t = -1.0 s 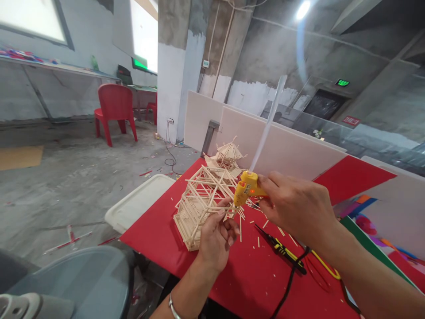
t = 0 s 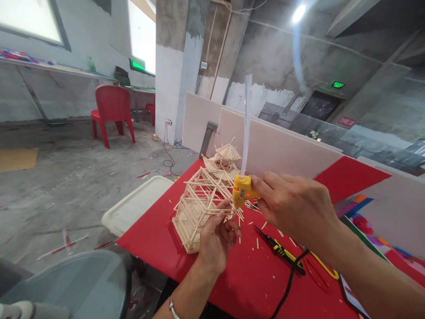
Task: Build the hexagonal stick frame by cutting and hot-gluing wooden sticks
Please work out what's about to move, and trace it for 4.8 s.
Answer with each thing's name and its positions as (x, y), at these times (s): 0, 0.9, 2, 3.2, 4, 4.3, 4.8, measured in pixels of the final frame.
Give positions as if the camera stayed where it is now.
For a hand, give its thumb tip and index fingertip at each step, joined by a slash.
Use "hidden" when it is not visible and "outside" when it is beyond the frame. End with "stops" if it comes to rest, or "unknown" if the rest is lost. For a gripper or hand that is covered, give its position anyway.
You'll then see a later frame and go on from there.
yellow hot glue gun: (244, 190) (285, 186) (279, 283) (286, 283) stops
right hand: (263, 191)/(259, 186) (282, 204)/(295, 191) (273, 295)/(276, 281) (227, 199)/(236, 201) (229, 201)/(233, 202) stops

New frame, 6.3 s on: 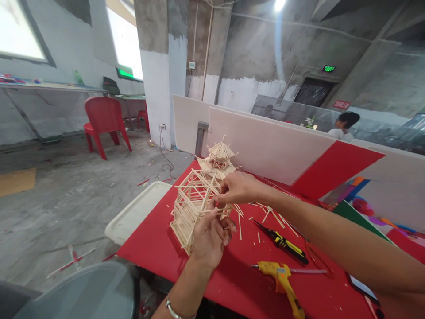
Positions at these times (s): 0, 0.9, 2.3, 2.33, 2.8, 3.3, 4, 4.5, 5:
left hand: (220, 209)/(220, 197) (219, 210)/(220, 194) (218, 214)/(211, 194) stops

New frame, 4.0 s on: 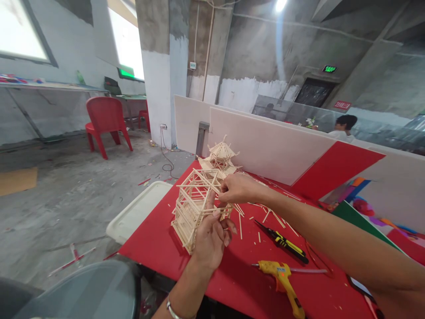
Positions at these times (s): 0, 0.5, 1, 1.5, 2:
hexagonal wooden stick frame: (198, 207) (198, 207) (198, 207) (201, 210) (204, 218)
left hand: (220, 212)/(216, 194) (220, 212)/(215, 194) (220, 212)/(214, 194) (221, 226)/(221, 211) (215, 256)/(215, 283)
right hand: (222, 200)/(230, 201) (223, 200)/(230, 201) (221, 201)/(231, 203) (232, 193)/(232, 196) (252, 265)/(244, 264)

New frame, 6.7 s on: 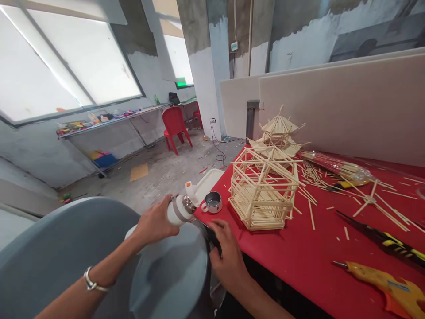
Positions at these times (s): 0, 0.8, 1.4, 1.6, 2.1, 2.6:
white flip-top thermos: (161, 221) (169, 195) (167, 195) (166, 196) (157, 213) (154, 241)
small white steel-lined cup: (213, 203) (213, 203) (213, 203) (214, 205) (210, 222) (217, 243)
left hand: (176, 227)/(175, 199) (184, 208)/(189, 188) (184, 208)/(189, 188) (182, 209)/(188, 189) (177, 228)/(186, 202) (173, 258)/(187, 224)
right hand: (220, 250)/(207, 223) (212, 244)/(207, 221) (194, 218)/(198, 208) (206, 212)/(201, 217) (213, 234)/(208, 244) (226, 259)/(221, 273)

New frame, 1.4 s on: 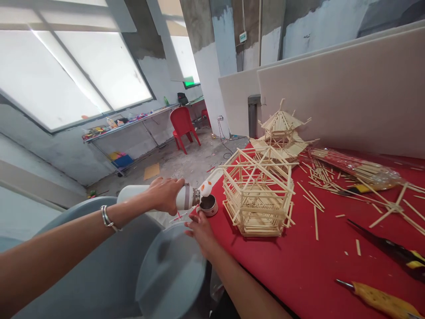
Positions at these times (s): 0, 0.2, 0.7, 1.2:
white flip-top thermos: (159, 198) (158, 199) (147, 216) (142, 243)
small white steel-lined cup: (209, 206) (209, 208) (202, 225) (206, 248)
left hand: (175, 211)/(182, 191) (174, 212)/(181, 192) (165, 232)/(177, 205) (158, 261)/(176, 228)
right hand: (187, 221)/(194, 210) (199, 215)/(196, 219) (204, 238)/(199, 247) (212, 266)/(208, 279)

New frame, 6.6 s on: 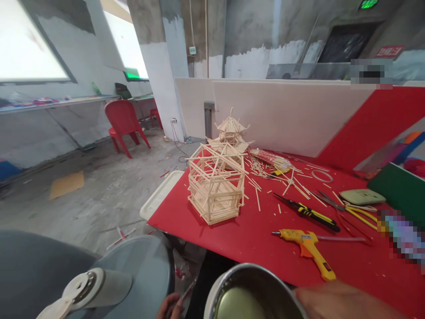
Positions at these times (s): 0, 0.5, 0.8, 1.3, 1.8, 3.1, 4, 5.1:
small white steel-lined cup: hidden (233, 277) (190, 270) (148, 315) outside hidden hidden hidden

